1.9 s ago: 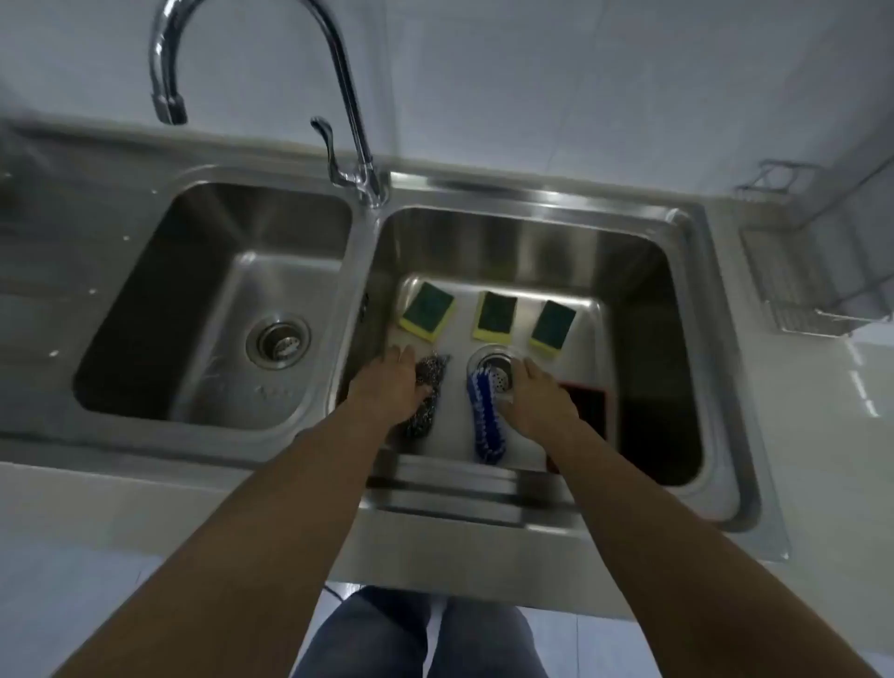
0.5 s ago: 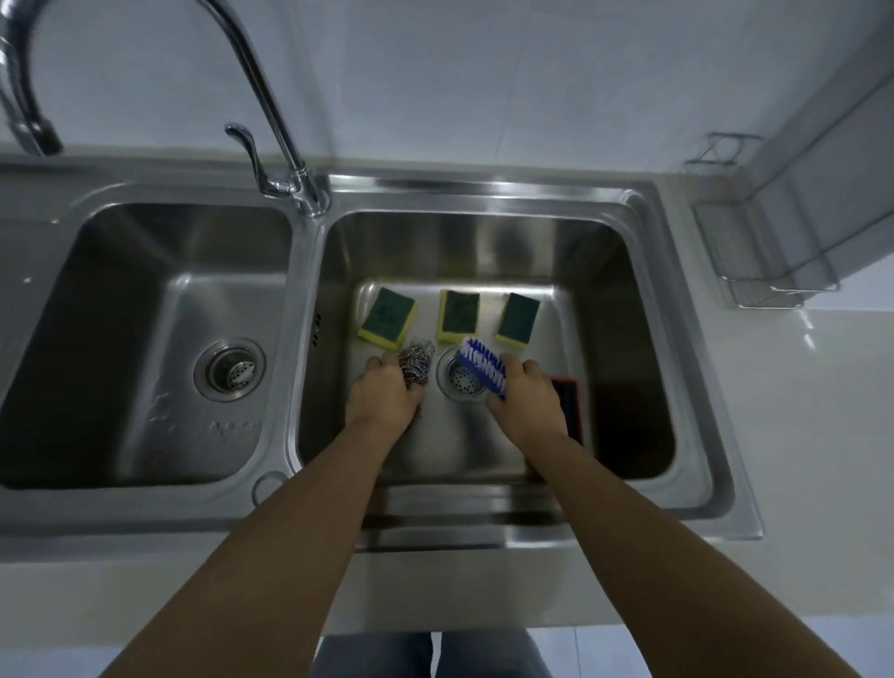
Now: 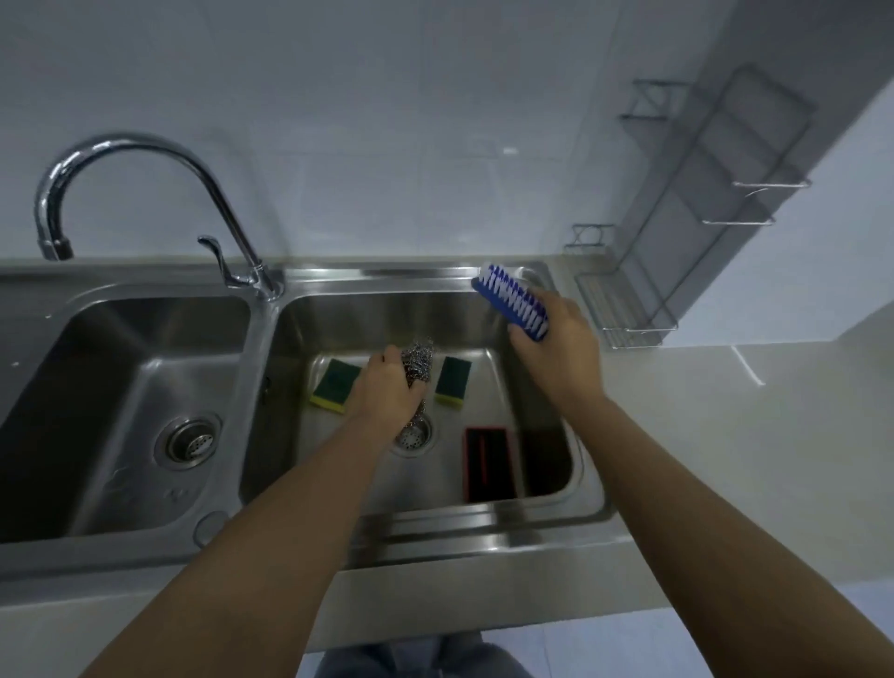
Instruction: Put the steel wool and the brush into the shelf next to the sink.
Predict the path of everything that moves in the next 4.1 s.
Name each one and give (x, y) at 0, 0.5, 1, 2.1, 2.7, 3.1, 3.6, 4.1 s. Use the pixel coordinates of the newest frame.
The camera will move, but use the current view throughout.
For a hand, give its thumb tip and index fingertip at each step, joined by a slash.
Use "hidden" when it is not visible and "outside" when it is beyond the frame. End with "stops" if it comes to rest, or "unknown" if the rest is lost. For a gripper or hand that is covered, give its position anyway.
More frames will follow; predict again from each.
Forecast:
steel wool scrubber: (416, 365) (492, 311) (526, 269) (677, 110) (724, 172) (700, 191) (712, 191) (705, 166)
blue and white scrub brush: (511, 301) (719, 89) (713, 174) (750, 171) stops
left hand: (421, 379)/(398, 360) (496, 320)/(474, 298) (529, 275)/(508, 263) (694, 96)/(657, 80) (762, 117)/(716, 101) (734, 160)/(720, 124) (739, 150)/(724, 117) (552, 272)/(538, 236)
right hand: (512, 326)/(533, 289) (702, 119)/(746, 78) (701, 186)/(738, 144) (766, 163)/(767, 135) (769, 179)/(805, 135) (763, 180)/(794, 141) (763, 181)/(791, 142) (624, 286)/(652, 247)

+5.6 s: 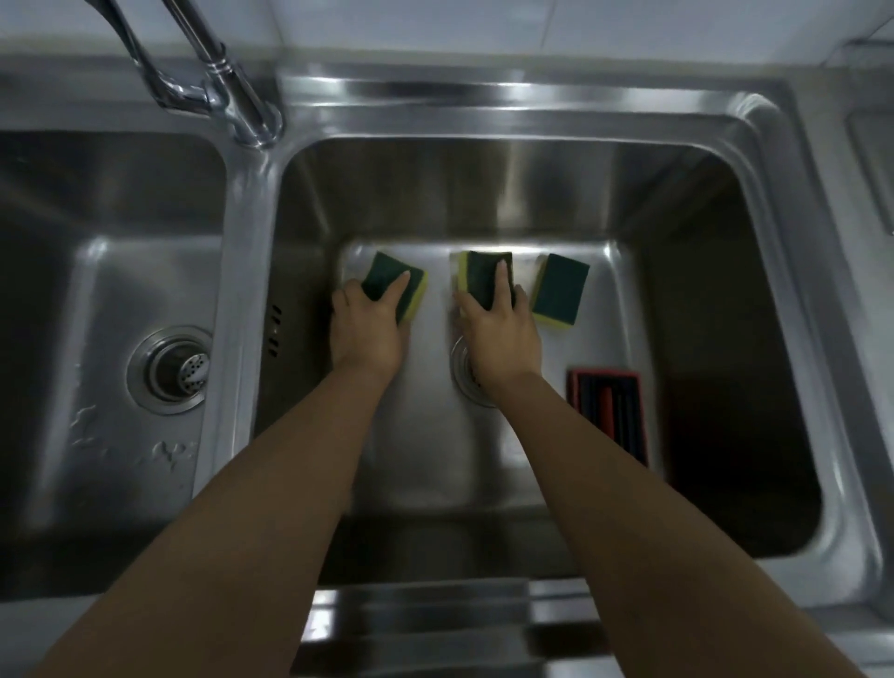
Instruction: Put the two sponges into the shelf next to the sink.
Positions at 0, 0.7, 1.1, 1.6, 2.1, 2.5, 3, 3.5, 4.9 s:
green and yellow sponge: (395, 285) (631, 248) (815, 191) (785, 141) (864, 99) outside outside outside outside
green and yellow sponge: (485, 278) outside outside outside outside stops
left hand: (407, 314)/(401, 270) (606, 296)/(584, 225) (764, 248)/(729, 176) (752, 194)/(719, 131) (833, 160)/(783, 89) outside outside outside (696, 289)/(670, 222)
right hand: (479, 327)/(464, 300) (870, 264)/(852, 208) outside outside outside outside outside outside outside

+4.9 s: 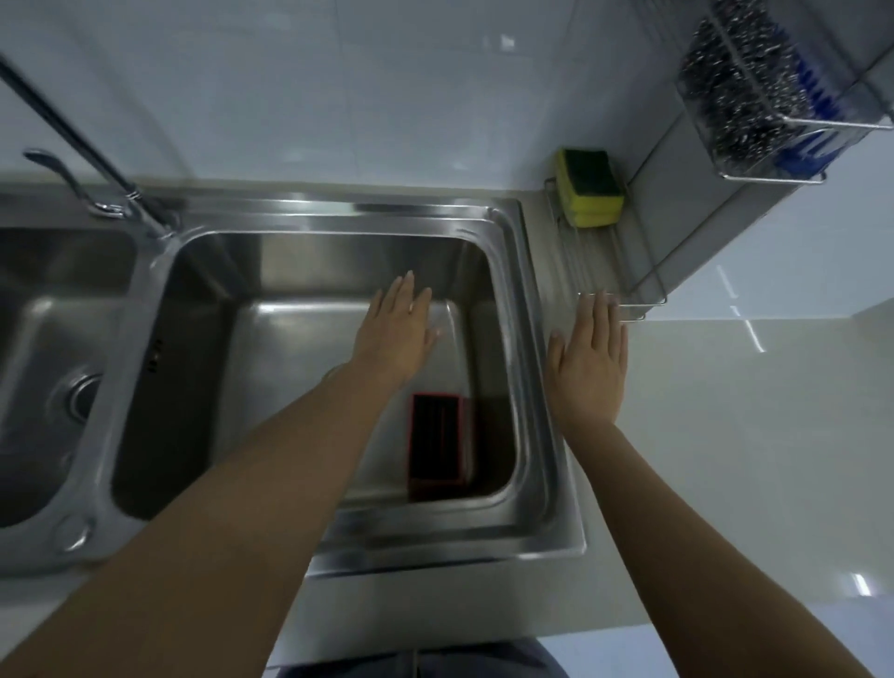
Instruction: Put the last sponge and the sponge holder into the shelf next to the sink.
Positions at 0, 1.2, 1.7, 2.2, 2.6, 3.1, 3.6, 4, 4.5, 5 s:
green and yellow sponge: hidden (409, 325) (374, 326) (397, 309) (437, 297) (451, 264) (495, 234) (568, 169) (606, 149) (603, 158)
red and black sponge holder: (436, 439) (434, 434) (443, 398) (537, 310) (637, 223) (611, 262) (594, 269) stops
left hand: (435, 325)/(424, 284) (410, 356)/(410, 316) (387, 355)/(377, 311) (414, 343)/(400, 290) (448, 332)/(441, 278) (462, 296)/(453, 244) (514, 262)/(496, 214) (595, 197)/(570, 145) (615, 165)/(598, 139) (604, 184)/(602, 146)
right hand: (562, 331)/(592, 296) (437, 425)/(431, 399) (439, 390)/(452, 352) (549, 301)/(561, 250) (657, 222)/(679, 164) (632, 248)/(633, 211) (612, 257)/(620, 226) (616, 274)/(616, 248) stops

